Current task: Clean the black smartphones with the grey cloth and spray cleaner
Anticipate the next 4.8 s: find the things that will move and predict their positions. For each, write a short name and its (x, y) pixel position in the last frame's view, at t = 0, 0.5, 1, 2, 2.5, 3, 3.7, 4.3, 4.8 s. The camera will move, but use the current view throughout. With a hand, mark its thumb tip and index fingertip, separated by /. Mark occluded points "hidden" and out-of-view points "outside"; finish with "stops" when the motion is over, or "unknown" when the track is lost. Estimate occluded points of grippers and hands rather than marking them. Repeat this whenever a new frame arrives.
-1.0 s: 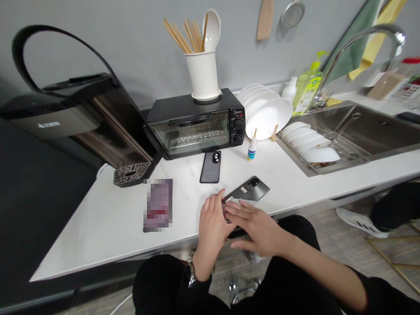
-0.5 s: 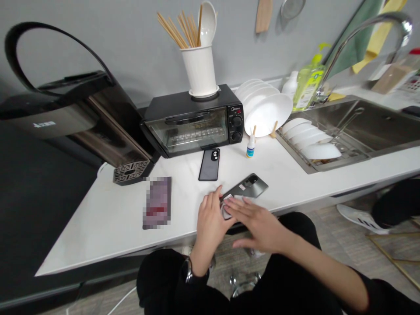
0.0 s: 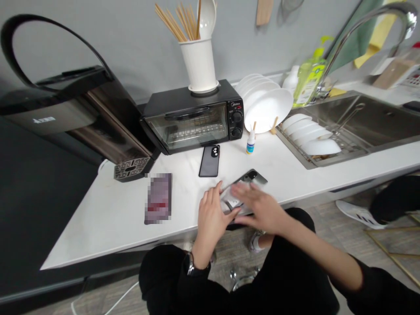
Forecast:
grey cloth: (235, 200) (241, 194) (236, 176) (237, 191) (235, 191) (234, 196) (234, 193) (248, 179) (244, 190)
left hand: (236, 205)/(224, 181) (233, 207)/(230, 192) (228, 187)/(228, 179) (235, 201)/(227, 184) (233, 199)/(225, 180) (227, 198)/(223, 177) (226, 198)/(222, 175) (238, 201)/(222, 174) (236, 201)/(223, 174)
right hand: (237, 213)/(234, 185) (243, 217)/(232, 195) (239, 180)/(239, 176) (234, 210)/(234, 184) (229, 213)/(229, 186) (225, 228)/(223, 199) (221, 215)/(220, 195) (239, 201)/(237, 181) (237, 217)/(237, 186)

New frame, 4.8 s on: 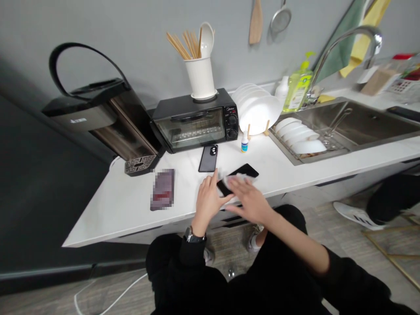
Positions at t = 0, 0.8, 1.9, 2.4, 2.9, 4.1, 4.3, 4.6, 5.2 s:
black smartphone: (238, 179) (236, 181) (236, 179) (239, 181) (238, 179) (237, 175) (235, 184) (225, 187) (201, 159)
grey cloth: (238, 182) (247, 169) (240, 176) (234, 188) (235, 191) (239, 190) (256, 171) (252, 169) (254, 165)
left hand: (231, 193)/(220, 169) (232, 193)/(219, 169) (232, 193)/(220, 169) (232, 193)/(220, 171) (234, 195)/(218, 171) (236, 194)/(217, 171) (229, 205)/(218, 181) (214, 205)/(215, 180) (202, 167)/(192, 161)
right hand: (232, 205)/(232, 179) (234, 190)/(236, 173) (240, 192)/(237, 176) (227, 203)/(224, 184) (232, 201)/(226, 181) (238, 204)/(228, 183) (257, 175)/(251, 164) (251, 173)/(249, 163) (252, 170)/(248, 165)

